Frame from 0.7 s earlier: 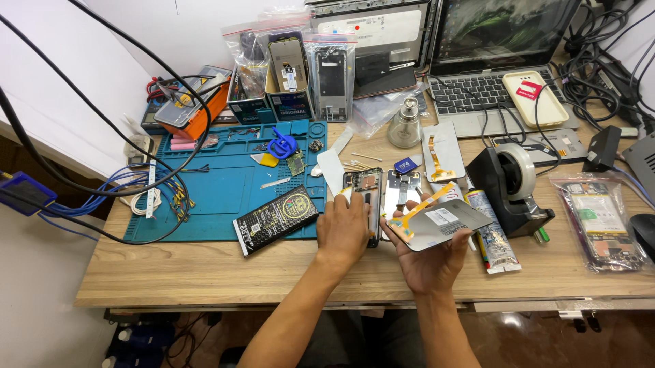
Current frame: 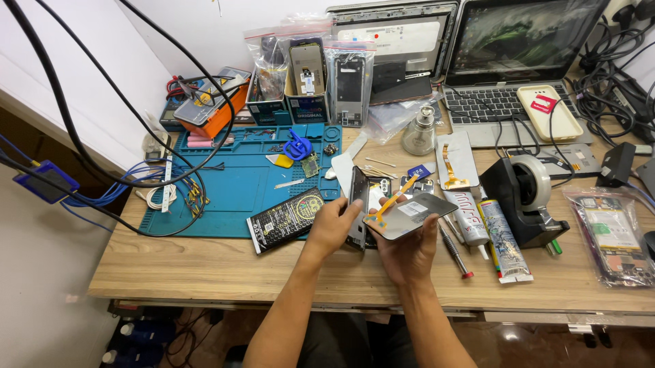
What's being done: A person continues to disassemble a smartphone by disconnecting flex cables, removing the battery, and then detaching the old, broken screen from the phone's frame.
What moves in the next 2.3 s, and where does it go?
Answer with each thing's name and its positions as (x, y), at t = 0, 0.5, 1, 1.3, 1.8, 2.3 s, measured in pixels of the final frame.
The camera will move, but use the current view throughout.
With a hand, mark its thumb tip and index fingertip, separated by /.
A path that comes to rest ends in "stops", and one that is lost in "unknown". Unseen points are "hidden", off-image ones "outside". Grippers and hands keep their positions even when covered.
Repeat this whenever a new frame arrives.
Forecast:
black and silver phone frame: (357, 208) (348, 199) (331, 197) (324, 197) (335, 212) (352, 225)
phone screen with orange flex cable: (411, 215) (422, 230) (421, 245) (417, 247) (398, 233) (390, 224)
left hand: (359, 209)/(359, 219) (336, 200)/(351, 194) (312, 203)/(344, 190) (309, 206)/(329, 190) (331, 235)/(337, 213) (360, 262)/(343, 200)
right hand: (441, 221)/(398, 200) (412, 250)/(414, 209) (394, 270)/(423, 223) (391, 271)/(420, 223) (380, 262)/(404, 200) (374, 254)/(397, 191)

